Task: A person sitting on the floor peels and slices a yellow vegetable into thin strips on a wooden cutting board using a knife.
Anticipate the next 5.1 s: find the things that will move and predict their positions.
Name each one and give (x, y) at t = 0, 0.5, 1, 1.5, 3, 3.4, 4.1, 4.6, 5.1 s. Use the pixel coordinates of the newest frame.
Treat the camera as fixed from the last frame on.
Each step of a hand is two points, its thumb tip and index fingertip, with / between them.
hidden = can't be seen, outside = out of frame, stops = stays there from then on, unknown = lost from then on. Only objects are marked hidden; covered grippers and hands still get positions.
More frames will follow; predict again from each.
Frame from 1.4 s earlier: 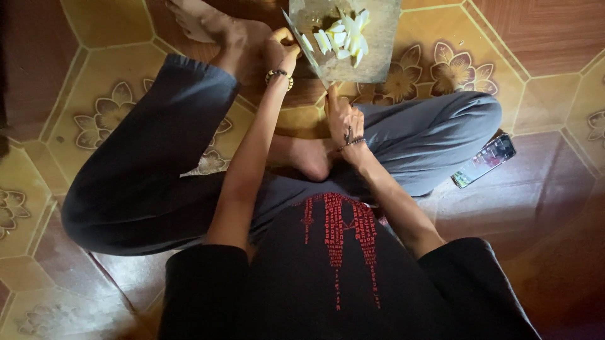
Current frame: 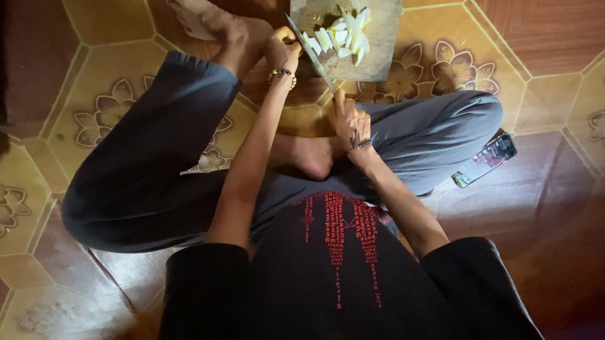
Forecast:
kitchen knife with orange handle: (319, 65) (311, 56) (320, 69) (315, 61) (315, 52) (315, 61) (313, 59) (311, 53) (314, 65)
right hand: (335, 103)/(343, 88) (328, 87)/(334, 72) (333, 99)/(342, 87) (331, 99)/(336, 85) (327, 84)/(337, 66) (330, 96)/(339, 77) (330, 100)/(337, 79) (323, 84)/(331, 75) (328, 97)/(337, 79)

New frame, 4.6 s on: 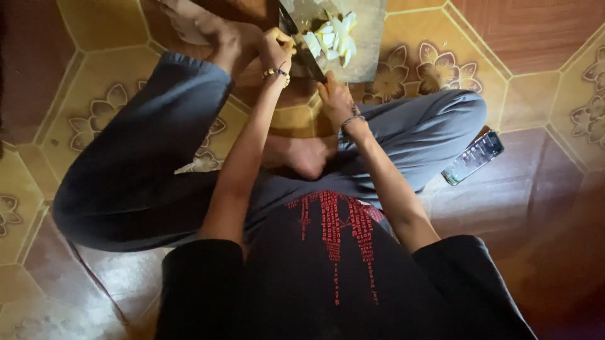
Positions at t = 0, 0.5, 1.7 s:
kitchen knife with orange handle: (307, 57) (311, 68) (369, 58)
left hand: (292, 44)/(291, 44) (290, 46)/(290, 44) (323, 66)/(314, 22)
right hand: (319, 86)/(327, 78) (325, 99)/(333, 82) (365, 86)/(375, 72)

